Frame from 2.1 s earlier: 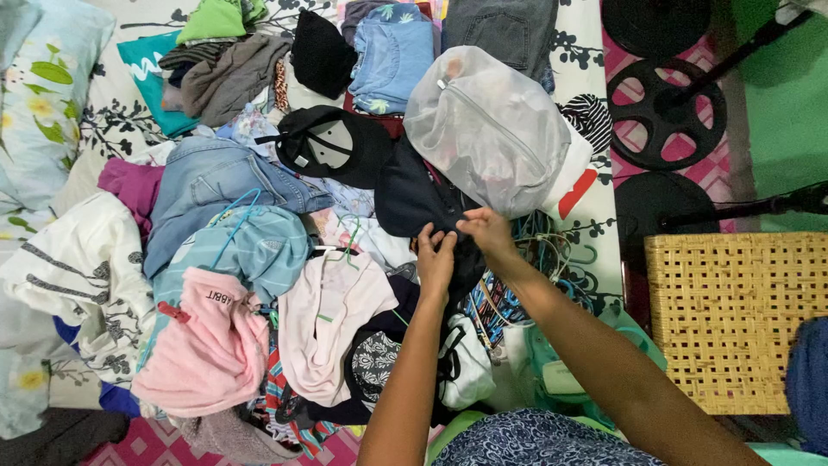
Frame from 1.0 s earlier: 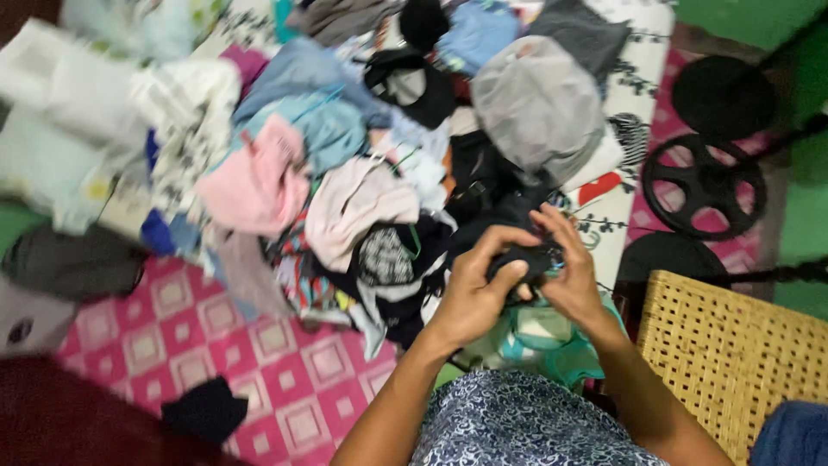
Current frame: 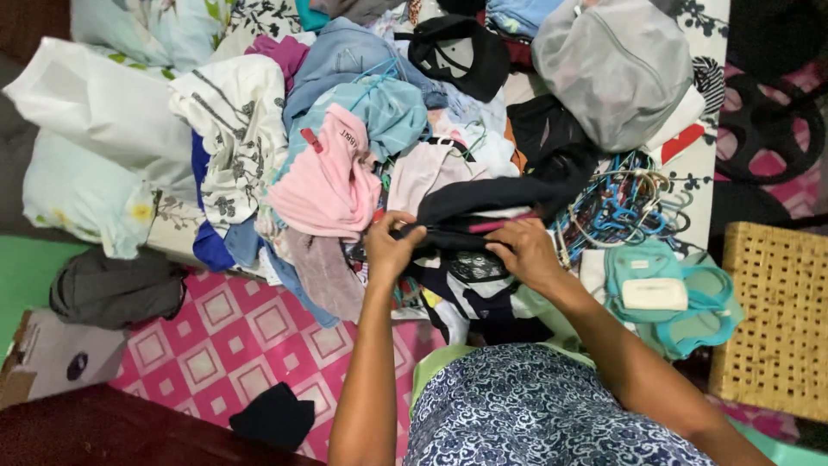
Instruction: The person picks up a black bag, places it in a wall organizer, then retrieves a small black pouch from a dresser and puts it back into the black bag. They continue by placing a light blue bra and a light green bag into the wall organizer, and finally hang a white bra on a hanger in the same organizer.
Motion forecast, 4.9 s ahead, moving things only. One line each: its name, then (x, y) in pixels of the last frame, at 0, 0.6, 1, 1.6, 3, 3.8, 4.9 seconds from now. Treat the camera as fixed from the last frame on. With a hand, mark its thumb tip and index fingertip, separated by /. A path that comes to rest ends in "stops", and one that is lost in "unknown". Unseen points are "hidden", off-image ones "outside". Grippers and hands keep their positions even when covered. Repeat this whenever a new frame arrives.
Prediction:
dark navy waist bag: (479, 214) (474, 213) (426, 223) (445, 226) (449, 218) (710, 371) outside
left hand: (421, 231)/(410, 221) (433, 220)/(418, 208) (370, 212)/(356, 200) (393, 225)/(386, 208) (387, 220)/(347, 184) (567, 264)/(572, 252) outside
right hand: (489, 248)/(491, 240) (527, 224)/(519, 190) (495, 233)/(482, 199) (405, 232)/(409, 223) (510, 226)/(512, 215) (825, 462)/(825, 459) outside

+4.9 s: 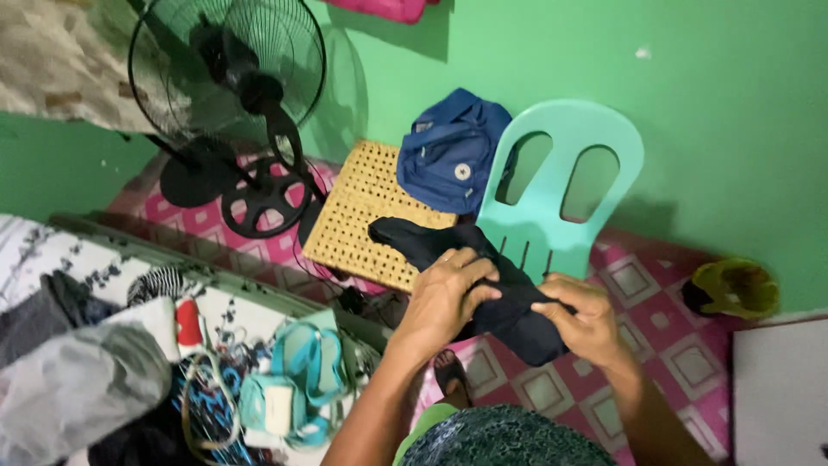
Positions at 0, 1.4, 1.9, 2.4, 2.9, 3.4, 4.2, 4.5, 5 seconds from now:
dark navy waist bag: (498, 291) (592, 41) (545, 34) (508, 22) (484, 8) (462, 16) (448, 12) (435, 26) (433, 21)
pink pocket organizer: (382, 9) (382, 9) (382, 9) (382, 9) (394, 20) (412, 18) (422, 7) (423, 6) outside
left hand: (492, 303)/(497, 276) (596, 54)/(611, 28) (474, 47)/(468, 23) (426, 54)/(408, 42) (417, 71)/(401, 52) (448, 83)/(422, 47) (436, 83)/(414, 46) (430, 85)/(418, 54) (425, 80)/(410, 49)
right hand: (536, 301)/(542, 292) (603, 79)/(602, 58) (575, 50)/(575, 32) (527, 36)/(524, 16) (486, 7)/outside outside (442, 44)/outside (436, 54)/(441, 42) (432, 29)/(427, 34)

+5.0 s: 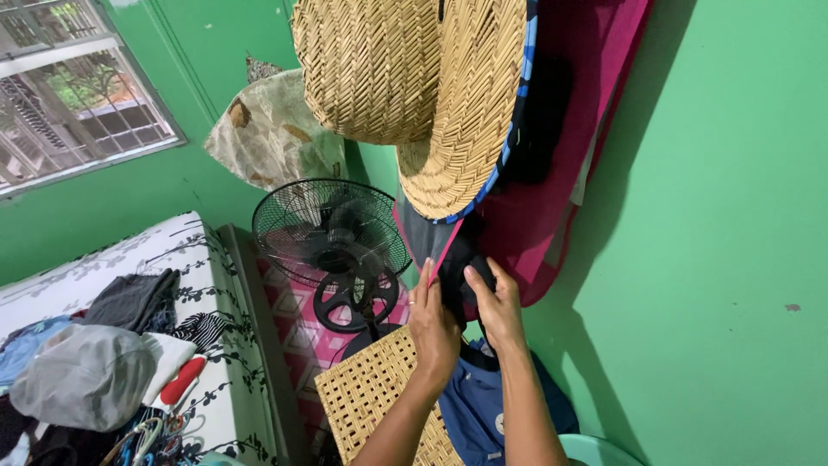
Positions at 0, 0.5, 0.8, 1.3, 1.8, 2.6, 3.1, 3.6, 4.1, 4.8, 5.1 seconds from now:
dark navy waist bag: (461, 265) (460, 265) (461, 261) (462, 263) (468, 249) (478, 261) (478, 261) hidden hidden hidden hidden
black shoulder bag with strap: (71, 447) (71, 447) (71, 447) (71, 447) (71, 447) (71, 447) (71, 447) (71, 447) (71, 447) (123, 415) (151, 413)
pink pocket organizer: (517, 214) (523, 207) (525, 213) (523, 208) (515, 200) (498, 219) (498, 219) hidden hidden hidden hidden
left hand: (441, 309)/(436, 275) (442, 310)/(439, 273) (441, 309)/(441, 275) (443, 306)/(441, 271) (450, 295)/(446, 257) (404, 319)/(397, 277) (228, 450)/(196, 411) outside outside (124, 456)/(104, 444) (156, 451)/(153, 438)
right hand: (468, 268)/(465, 268) (476, 263)/(474, 259) (470, 270)/(474, 271) (473, 280)/(486, 278) (479, 268)/(494, 266) (457, 302)/(476, 276) (305, 433)/(316, 393) outside outside (150, 459)/(170, 417) (153, 453)/(180, 410)

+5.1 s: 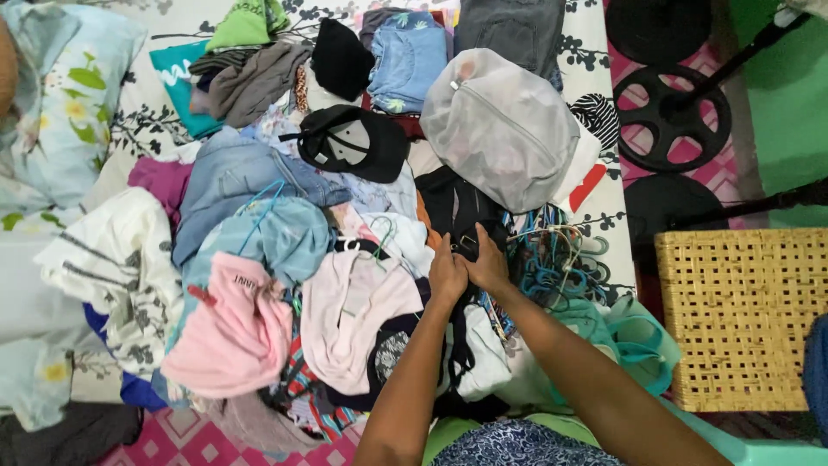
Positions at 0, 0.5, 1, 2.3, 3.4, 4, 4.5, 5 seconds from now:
black shoulder bag with strap: (459, 214) (465, 216) (484, 260) (426, 314) (416, 304) (410, 304) (414, 303) (418, 302)
left hand: (456, 255)/(443, 232) (464, 256)/(463, 234) (451, 253)/(452, 233) (346, 379)/(332, 362) (366, 333)/(351, 337) (379, 354)/(354, 304) (380, 369)/(361, 310) (383, 366)/(364, 311)
right hand: (455, 255)/(480, 220) (469, 253)/(481, 255) (490, 263)/(495, 258) (530, 287)/(517, 282) (424, 344)/(418, 333) (434, 346)/(448, 342) (438, 344)/(434, 331) (410, 344)/(386, 317)

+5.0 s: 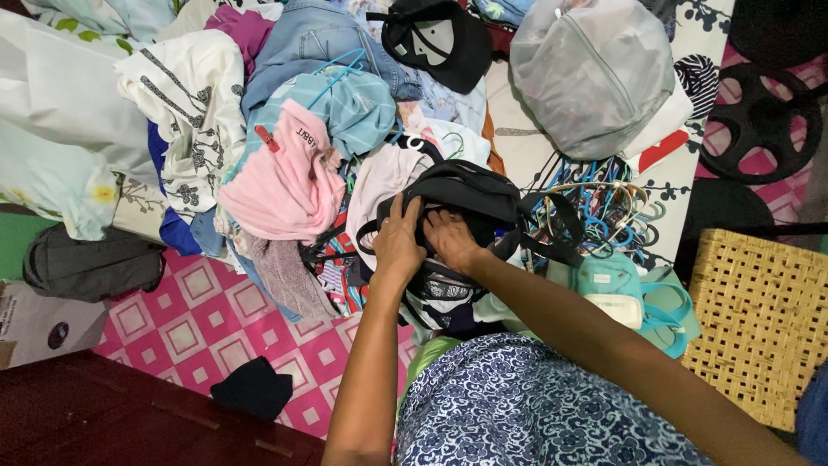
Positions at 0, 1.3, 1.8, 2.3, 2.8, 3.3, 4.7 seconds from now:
black shoulder bag with strap: (459, 217) (493, 193) (478, 143) stops
small black mesh pouch: hidden (455, 215) (435, 250) (386, 336) outside outside outside
left hand: (418, 253)/(418, 197) (471, 223)/(441, 189) (386, 226)/(381, 211) (351, 328)/(343, 315) outside outside outside
right hand: (439, 254)/(426, 222) (509, 190)/(487, 197) (471, 238)/(473, 204) (371, 331)/(357, 307) outside outside outside

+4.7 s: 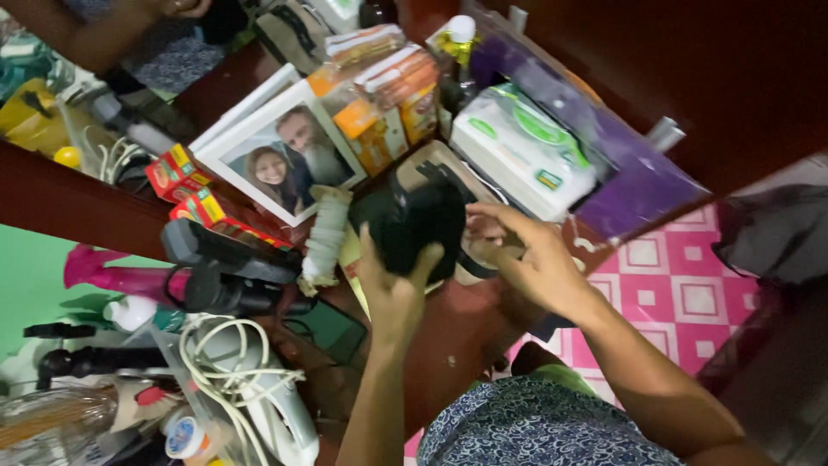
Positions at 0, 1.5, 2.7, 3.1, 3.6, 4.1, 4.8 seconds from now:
small black mesh pouch: (414, 227) (426, 177) (415, 195) (415, 195) hidden hidden hidden
left hand: (443, 248)/(404, 218) (423, 187)/(407, 164) (388, 274)/(400, 240) (559, 342)/(570, 310) outside outside outside
right hand: (478, 250)/(471, 208) (433, 184)/(429, 141) (513, 278)/(524, 225) (718, 447)/(728, 397) outside outside unknown

